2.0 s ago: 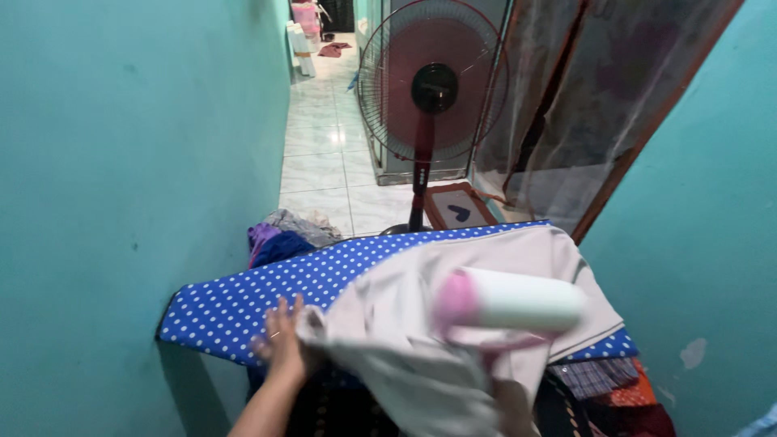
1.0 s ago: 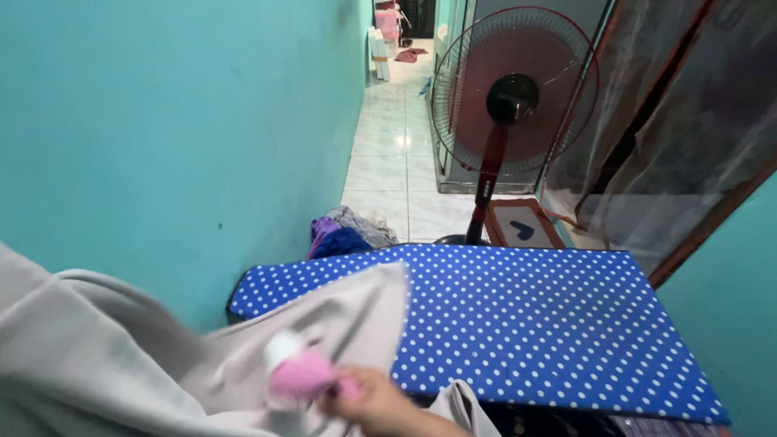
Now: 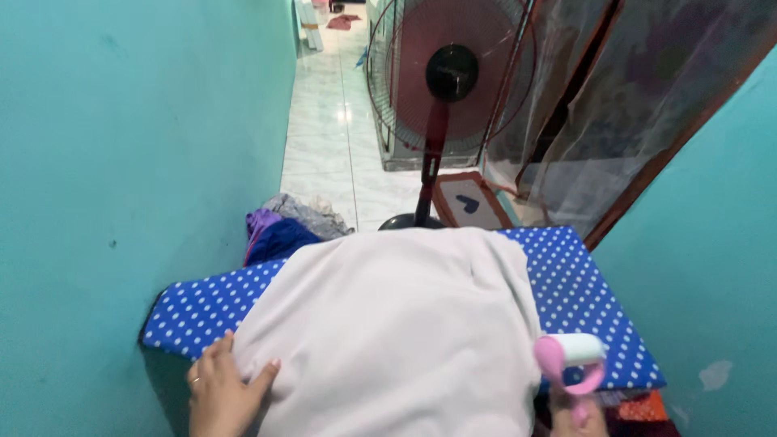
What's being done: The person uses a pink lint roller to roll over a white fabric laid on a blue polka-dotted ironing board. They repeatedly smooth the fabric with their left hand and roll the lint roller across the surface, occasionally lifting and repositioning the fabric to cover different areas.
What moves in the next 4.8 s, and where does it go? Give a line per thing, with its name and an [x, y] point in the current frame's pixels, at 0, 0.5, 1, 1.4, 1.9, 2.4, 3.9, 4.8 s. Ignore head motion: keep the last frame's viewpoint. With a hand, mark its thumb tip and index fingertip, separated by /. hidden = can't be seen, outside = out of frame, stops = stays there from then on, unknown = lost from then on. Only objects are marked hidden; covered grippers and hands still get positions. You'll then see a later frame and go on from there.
pink lint roller: [571, 358] [642, 292] [591, 267] [499, 239] [539, 286] [429, 298] [270, 308] [264, 297]
white fabric garment: [395, 334] [421, 351] [422, 352] [411, 328] [404, 311] [402, 330] [398, 306] [399, 308]
left hand: [272, 362]/[225, 337] [245, 407]/[243, 379] [303, 317]/[284, 305] [315, 250]/[302, 247] [399, 355]/[381, 301] [286, 351]/[256, 344] [271, 357]/[262, 357] [264, 360]/[268, 348]
right hand: [552, 386]/[559, 385] [646, 360]/[660, 350] [594, 312]/[615, 305] [512, 269]/[523, 258] [524, 324]/[530, 289] [471, 326]/[472, 297] [326, 312]/[300, 302] [309, 310]/[297, 297]

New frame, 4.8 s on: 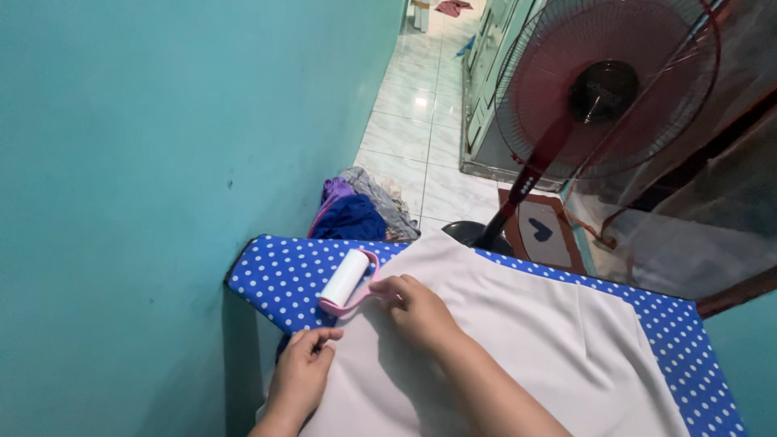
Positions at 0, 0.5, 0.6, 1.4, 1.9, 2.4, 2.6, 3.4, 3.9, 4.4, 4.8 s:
pink lint roller: [348, 280] [471, 291] [467, 287] [538, 311] [502, 264] [497, 363] [482, 338] [537, 380] [500, 255] [631, 412] [596, 285]
white fabric garment: [486, 340] [483, 345] [489, 343] [484, 352] [474, 357] [478, 398] [476, 385] [482, 373] [482, 363] [490, 376] [477, 367]
left hand: [331, 345]/[336, 333] [418, 346]/[407, 296] [426, 353]/[408, 294] [420, 357]/[400, 297] [421, 361]/[395, 296] [404, 341]/[394, 301] [404, 341]/[394, 302] [426, 373]/[394, 299] [426, 375]/[393, 301] [424, 377]/[395, 302] [419, 373]/[392, 301]
right hand: [390, 309]/[381, 291] [509, 315]/[500, 300] [501, 313]/[491, 298] [552, 374]/[553, 338] [508, 303]/[512, 279] [530, 419]/[518, 380] [507, 392]/[497, 357] [558, 432]/[552, 393] [510, 285]/[512, 264] outside/[646, 430] [602, 321]/[609, 301]

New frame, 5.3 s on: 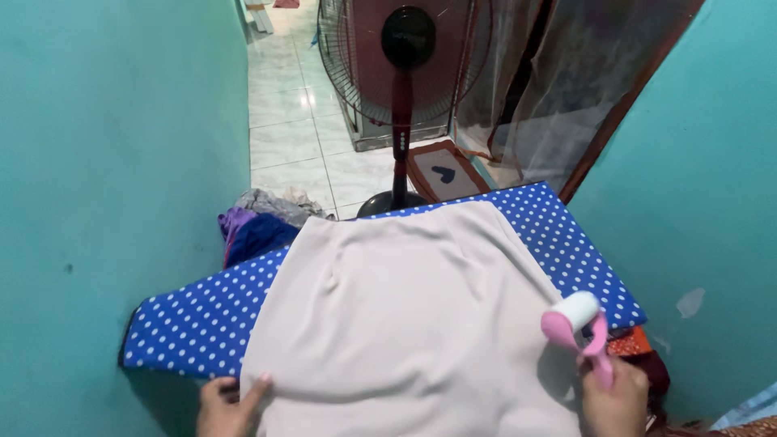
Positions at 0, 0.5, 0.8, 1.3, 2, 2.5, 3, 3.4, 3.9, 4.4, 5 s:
pink lint roller: [575, 323] [519, 208] [530, 95] [563, 307] [744, 233] [556, 248] [578, 272] [518, 224] [493, 206] [339, 309] [336, 298]
white fabric garment: [407, 322] [396, 317] [360, 270] [367, 321] [432, 346] [402, 326] [389, 323] [375, 322] [368, 312] [385, 312] [376, 315]
left hand: [265, 380]/[233, 383] [245, 265]/[274, 261] [157, 216]/[190, 205] [259, 402]/[227, 383] outside [240, 368]/[221, 373] [222, 407]/[205, 395] [214, 374]/[230, 388] [216, 386]/[211, 387] [243, 315]/[242, 297] [258, 317]/[236, 301]
right hand: [582, 363]/[588, 361] [513, 257]/[516, 248] [502, 154]/[511, 141] [530, 352]/[532, 334] [699, 260]/[718, 245] [560, 295]/[575, 280] [588, 317]/[601, 300] [524, 268]/[543, 259] [498, 233]/[517, 224] [386, 299]/[368, 284] [386, 282]/[355, 276]

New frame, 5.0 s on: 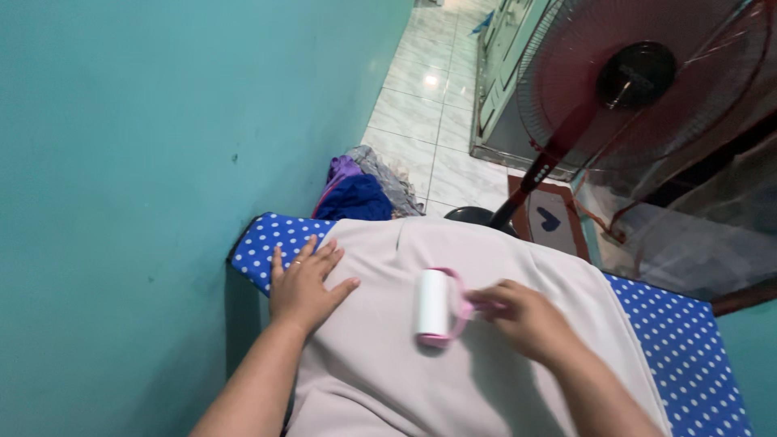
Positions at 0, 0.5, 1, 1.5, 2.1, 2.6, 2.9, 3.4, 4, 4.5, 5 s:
pink lint roller: [437, 306] [513, 316] [405, 259] [524, 315] [476, 287] [643, 436] [588, 345] [563, 277] [597, 356] [587, 248] [553, 339]
white fabric garment: [467, 346] [461, 338] [454, 332] [465, 335] [463, 340] [469, 345] [460, 344] [455, 342] [459, 345] [452, 341] [458, 343]
left hand: [356, 282]/[340, 253] [347, 281]/[340, 252] [342, 279]/[341, 250] stops
right hand: [498, 321]/[468, 296] [557, 331]/[543, 310] [452, 288]/[444, 264] [564, 334]/[554, 314] [514, 320]/[510, 298] outside [617, 395]/[616, 371] [580, 315]/[580, 294] [625, 410]/[625, 386] [596, 288]/[599, 275] [581, 385]/[576, 360]

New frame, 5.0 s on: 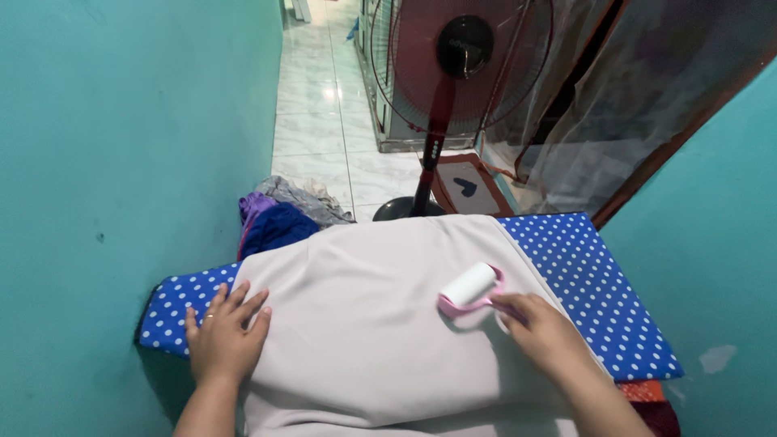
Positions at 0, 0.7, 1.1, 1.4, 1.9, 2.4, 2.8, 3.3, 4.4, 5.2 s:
pink lint roller: [471, 289] [508, 325] [442, 257] [457, 270] [516, 335] [513, 334] [514, 331] [514, 330] [519, 331] [422, 225]
white fabric garment: [401, 325] [401, 325] [404, 327] [410, 325] [437, 334] [438, 332] [437, 328] [439, 330] [420, 306] [415, 325]
left hand: [268, 311]/[266, 292] [269, 311]/[266, 290] [268, 311]/[265, 292] [267, 313]/[263, 291] [461, 275]/[460, 265] [467, 277]/[462, 269] [457, 259]/[452, 261] [465, 271]/[463, 268] [490, 344]/[499, 324] [360, 323]/[334, 287]
right hand: [502, 318]/[494, 299] [540, 358]/[536, 342] [469, 284]/[464, 269] [482, 302]/[478, 285] [552, 373]/[541, 357] [547, 378]/[537, 358] [546, 372]/[535, 350] [546, 371]/[536, 351] [546, 373]/[537, 351] [443, 247]/[441, 234]

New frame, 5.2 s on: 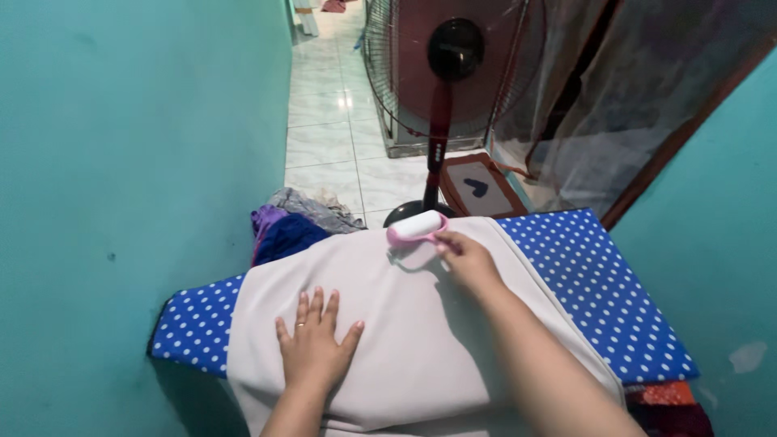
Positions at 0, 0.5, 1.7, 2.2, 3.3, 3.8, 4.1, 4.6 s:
pink lint roller: [418, 228] [561, 374] [548, 193] [490, 239] [428, 280] [292, 291] [396, 275] [404, 270]
white fabric garment: [413, 328] [400, 330] [420, 299] [409, 317] [387, 318] [370, 318] [385, 323] [397, 318]
left hand: [360, 327]/[334, 292] [353, 325]/[327, 290] [324, 263]/[274, 237] [281, 300]/[272, 300] [277, 299]/[264, 289] [268, 295]/[244, 285] [286, 299]/[267, 292] [273, 302]/[254, 290]
right hand: [439, 248]/[437, 236] [602, 398]/[593, 380] [542, 224]/[548, 213] [534, 258]/[529, 247] [457, 275]/[457, 264] [331, 283]/[326, 269] [431, 270]/[426, 255] [439, 266]/[436, 252]

